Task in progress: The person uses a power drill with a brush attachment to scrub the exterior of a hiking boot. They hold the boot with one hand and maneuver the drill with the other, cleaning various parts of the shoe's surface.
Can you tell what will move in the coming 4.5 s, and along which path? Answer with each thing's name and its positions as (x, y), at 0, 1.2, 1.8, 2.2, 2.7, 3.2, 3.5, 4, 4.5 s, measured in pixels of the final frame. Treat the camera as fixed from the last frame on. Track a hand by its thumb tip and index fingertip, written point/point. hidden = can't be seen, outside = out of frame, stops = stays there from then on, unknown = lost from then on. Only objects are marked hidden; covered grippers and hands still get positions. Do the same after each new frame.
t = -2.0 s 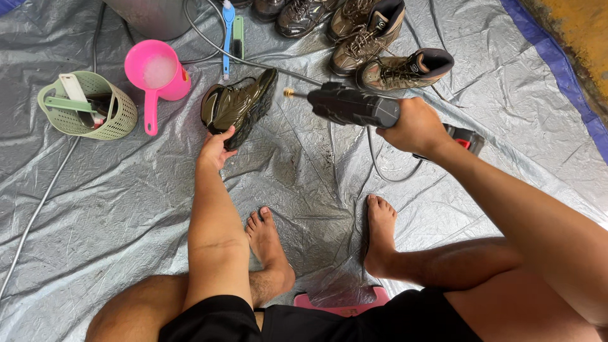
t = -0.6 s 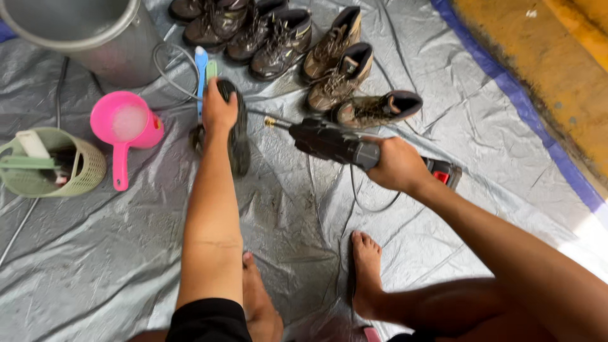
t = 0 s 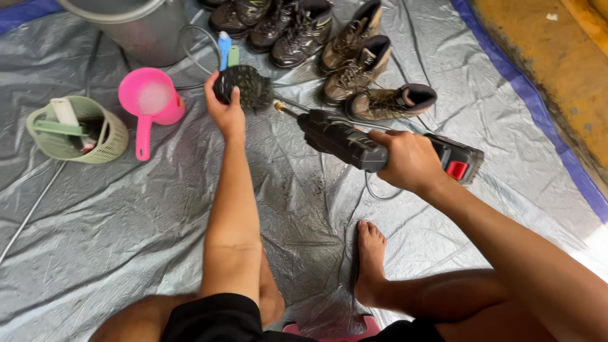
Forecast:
dark olive hiking boot: (245, 88) (253, 111) (253, 108) (252, 105) (251, 100) (254, 103) stops
black cordless drill-style washer gun: (375, 152) (389, 176) (376, 187) (375, 186) (377, 174) (383, 177) (387, 182) (390, 179) (393, 179)
left hand: (237, 85)/(217, 71) (269, 134)/(266, 151) (271, 136)/(263, 148) (267, 139)/(261, 146) (264, 140)/(258, 142) (264, 139)/(260, 141) (267, 137)/(263, 142) stops
right hand: (386, 171)/(369, 139) (398, 195)/(380, 163) (374, 202)/(358, 186) (373, 200)/(357, 186) (377, 189)/(361, 173) (385, 194)/(365, 175) (388, 201)/(369, 182) (393, 195)/(374, 174) (394, 197)/(377, 175)

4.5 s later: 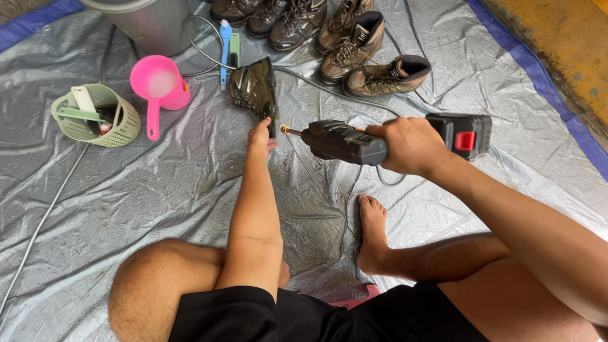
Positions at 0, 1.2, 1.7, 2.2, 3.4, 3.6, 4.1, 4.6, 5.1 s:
black cordless drill-style washer gun: (385, 142) (369, 104) (364, 92) (365, 92) (384, 104) (386, 106) (364, 98) (359, 91) (369, 116)
left hand: (269, 117)/(263, 127) (286, 123)/(268, 122) (282, 113)/(267, 97) (282, 106)/(268, 82) (251, 94)/(241, 99) (247, 89)/(238, 97) (257, 97)/(246, 100) (257, 106)/(243, 104) (258, 113)/(244, 108)
right hand: (387, 159)/(370, 140) (373, 120)/(354, 96) (363, 111)/(349, 87) (366, 109)/(354, 86) (391, 124)/(378, 97) (392, 127)/(376, 100) (360, 118)/(343, 99) (352, 103)/(338, 89) (360, 120)/(355, 119)

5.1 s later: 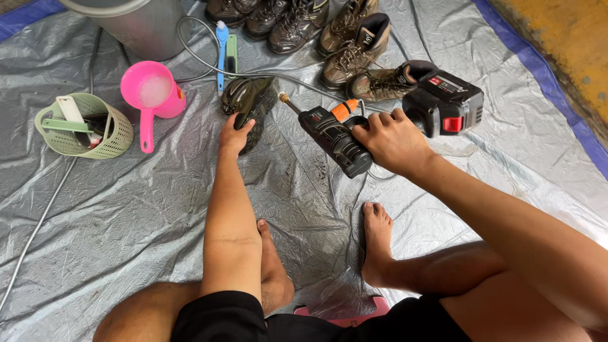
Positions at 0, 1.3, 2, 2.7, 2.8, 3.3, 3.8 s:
dark olive hiking boot: (250, 105) (249, 110) (249, 102) (249, 101) (249, 103) (255, 97) (262, 110)
black cordless drill-style washer gun: (378, 128) (387, 151) (386, 166) (393, 146) (396, 139) (405, 131) (408, 125)
left hand: (257, 120)/(241, 114) (257, 130)/(233, 124) (248, 120)/(254, 137) (246, 116)/(255, 134) (247, 117)/(255, 136) (252, 124)/(251, 133) (268, 102)/(251, 101)
right hand: (369, 133)/(363, 132) (373, 153)/(372, 155) (369, 172)/(369, 175) (378, 150)/(376, 150) (380, 149)/(378, 145) (395, 145)/(387, 133) (410, 146)/(391, 126)

